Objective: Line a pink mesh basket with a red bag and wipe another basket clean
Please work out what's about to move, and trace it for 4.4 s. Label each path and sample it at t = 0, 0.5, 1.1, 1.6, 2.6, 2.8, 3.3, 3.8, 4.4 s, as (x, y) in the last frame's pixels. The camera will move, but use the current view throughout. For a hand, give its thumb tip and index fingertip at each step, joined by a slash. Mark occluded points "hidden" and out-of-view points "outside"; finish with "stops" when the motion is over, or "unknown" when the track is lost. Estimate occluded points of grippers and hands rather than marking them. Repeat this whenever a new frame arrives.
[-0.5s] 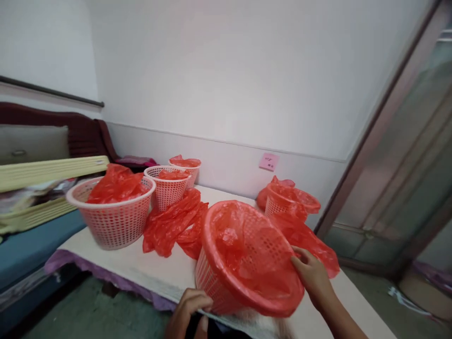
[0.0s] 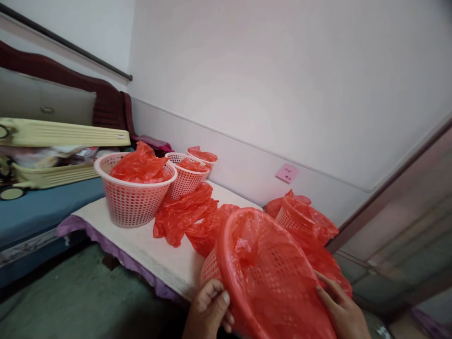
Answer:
pink mesh basket lined with a red bag: (268, 278) (266, 281) (266, 286) (262, 286) (243, 287) (242, 288) (249, 294) (260, 290) (238, 257)
left hand: (227, 288)/(228, 300) (207, 285)/(210, 303) (220, 249)/(217, 249) (209, 241)/(204, 240) (260, 252)/(252, 252) (270, 240)/(268, 241) (233, 222)/(220, 227) (226, 226)/(216, 237) (203, 215)/(209, 214)
right hand: (315, 282)/(311, 273) (320, 295)/(319, 283) (318, 291)/(317, 281) (316, 285)/(311, 275) (317, 301)/(309, 282) (317, 305)/(310, 286) (319, 308)/(312, 290) (314, 280)/(306, 271) (308, 268)/(300, 268)

